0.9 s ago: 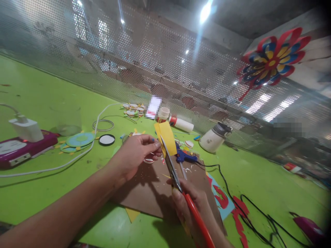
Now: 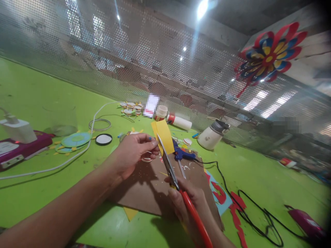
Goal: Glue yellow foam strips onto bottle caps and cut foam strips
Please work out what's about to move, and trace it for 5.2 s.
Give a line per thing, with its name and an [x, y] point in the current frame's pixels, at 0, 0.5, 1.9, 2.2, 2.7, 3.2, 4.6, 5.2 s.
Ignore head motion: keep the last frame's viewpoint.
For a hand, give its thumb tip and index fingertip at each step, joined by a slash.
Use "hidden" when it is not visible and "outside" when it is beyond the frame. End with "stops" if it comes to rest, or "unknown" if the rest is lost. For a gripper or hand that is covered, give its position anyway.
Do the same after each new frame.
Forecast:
large scissors with red and yellow handles: [178, 187] [178, 189] [183, 185] [188, 188] [194, 196] [198, 197] stops
yellow foam sheet: [164, 136] [164, 137] [164, 138] [164, 145] [165, 150] [166, 156] stops
left hand: [165, 145]/[156, 146] [163, 144]/[156, 146] [163, 145]/[156, 147] [154, 150]/[149, 150] [149, 156]/[146, 155] [149, 164]/[146, 161] [151, 163]/[147, 161] [150, 160]/[148, 160]
right hand: [167, 188]/[162, 184] [168, 188]/[163, 184] [181, 186]/[176, 204] [184, 194]/[172, 194] [185, 210]/[179, 203] [190, 215]/[185, 207] [189, 211]/[182, 201] [188, 210]/[184, 202]

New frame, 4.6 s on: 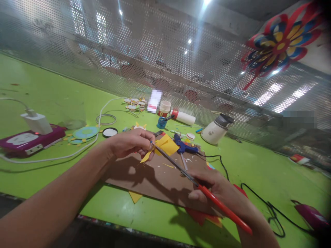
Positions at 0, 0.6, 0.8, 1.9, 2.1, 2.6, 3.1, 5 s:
large scissors with red and yellow handles: [197, 183] [197, 184] [197, 184] [195, 183] [195, 182] [192, 181] [193, 178] [190, 175]
yellow foam sheet: [167, 145] [167, 145] [167, 144] [166, 144] [165, 145] [162, 142] [163, 132] [167, 134]
left hand: [152, 152]/[149, 150] [152, 149]/[150, 149] [151, 148]/[149, 149] [162, 142]/[157, 146] [161, 142]/[156, 146] [159, 142]/[154, 143] [159, 131]/[154, 132] [162, 133]/[155, 135]
right hand: [188, 195]/[182, 188] [187, 195]/[184, 189] [188, 196]/[185, 192] [187, 193]/[181, 187] [187, 191]/[180, 184] [185, 189]/[179, 182] [183, 182]/[181, 186] [182, 180]/[175, 174]

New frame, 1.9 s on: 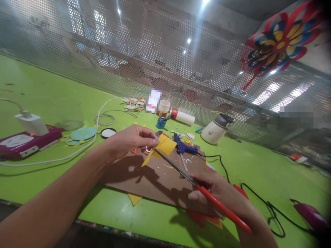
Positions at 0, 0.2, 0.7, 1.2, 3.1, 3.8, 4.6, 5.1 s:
large scissors with red and yellow handles: [195, 185] [196, 183] [193, 183] [193, 179] [190, 176] stops
yellow foam sheet: [165, 145] [165, 146] [162, 143] [163, 133] [167, 134] [167, 134] [168, 137] [169, 137]
left hand: [162, 143]/[157, 147] [161, 143]/[156, 147] [159, 143]/[154, 144] [158, 132]/[154, 133] [162, 133]/[154, 135] [162, 133]/[155, 135] [162, 135]/[156, 137] [161, 136]/[156, 139]
right hand: [187, 195]/[181, 189] [187, 193]/[180, 185] [185, 191]/[179, 183] [183, 184]/[181, 188] [182, 181]/[175, 175] [180, 182]/[176, 179] [180, 182]/[175, 177] [179, 181]/[174, 175]

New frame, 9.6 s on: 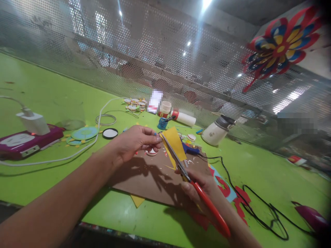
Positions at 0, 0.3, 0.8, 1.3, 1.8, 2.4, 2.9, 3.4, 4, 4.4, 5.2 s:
large scissors with red and yellow handles: [189, 180] [189, 180] [191, 180] [191, 179] [188, 175] [190, 178] [193, 178] [190, 177] [191, 178] [191, 178] [187, 172]
yellow foam sheet: [174, 144] [174, 144] [175, 145] [174, 145] [178, 141] [177, 143] [179, 145] [177, 143] [175, 144] [175, 144] [176, 155]
left hand: [164, 141]/[159, 143] [165, 141]/[160, 143] [166, 142]/[160, 145] [166, 143]/[161, 144] [172, 141]/[167, 144] [173, 144]/[165, 144] stops
right hand: [179, 184]/[173, 177] [180, 183]/[173, 177] [183, 183]/[175, 177] [182, 181]/[175, 173] [179, 176]/[175, 169] [181, 180]/[175, 172] [185, 181]/[177, 174] [183, 180]/[175, 176] [183, 179]/[176, 176] [183, 180]/[175, 176] [180, 174]/[180, 164]

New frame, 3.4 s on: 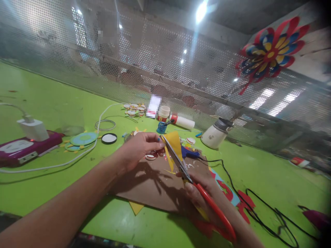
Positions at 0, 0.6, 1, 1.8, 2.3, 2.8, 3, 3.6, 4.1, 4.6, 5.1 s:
yellow foam sheet: [174, 145] [173, 146] [174, 146] [173, 154] [173, 159] stops
narrow yellow foam strip: hidden hidden hidden [169, 156] [168, 147] [171, 147] [172, 150] [175, 151] [175, 152] [167, 168] [164, 174]
left hand: [172, 147]/[163, 148] [172, 148]/[163, 148] [172, 148]/[164, 148] [171, 146]/[164, 149] [165, 140]/[163, 141] [165, 142]/[164, 142] [166, 144]/[167, 145] unknown
right hand: [183, 184]/[175, 180] [183, 183]/[175, 181] [182, 183]/[175, 180] [180, 178]/[180, 168] [195, 189]/[188, 170] [173, 161]/[176, 157] [179, 158]/[180, 162] [182, 161]/[185, 165] [186, 164]/[185, 170] [174, 167]/[180, 171] [175, 168]/[178, 171]

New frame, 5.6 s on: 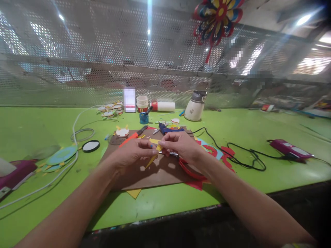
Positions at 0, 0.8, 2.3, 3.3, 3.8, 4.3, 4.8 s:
narrow yellow foam strip: [153, 158] [162, 146] [157, 155] [156, 152] [162, 143] [168, 150] [163, 151]
left hand: [161, 153]/[156, 154] [157, 158]/[153, 160] [166, 150]/[159, 154] [162, 147]/[159, 153] [166, 155]/[159, 162] unknown
right hand: [157, 145]/[162, 147] [166, 134]/[170, 137] [157, 140]/[162, 144] [159, 135]/[161, 146] [161, 135]/[164, 141] [163, 134]/[168, 142] [159, 137]/[166, 144]

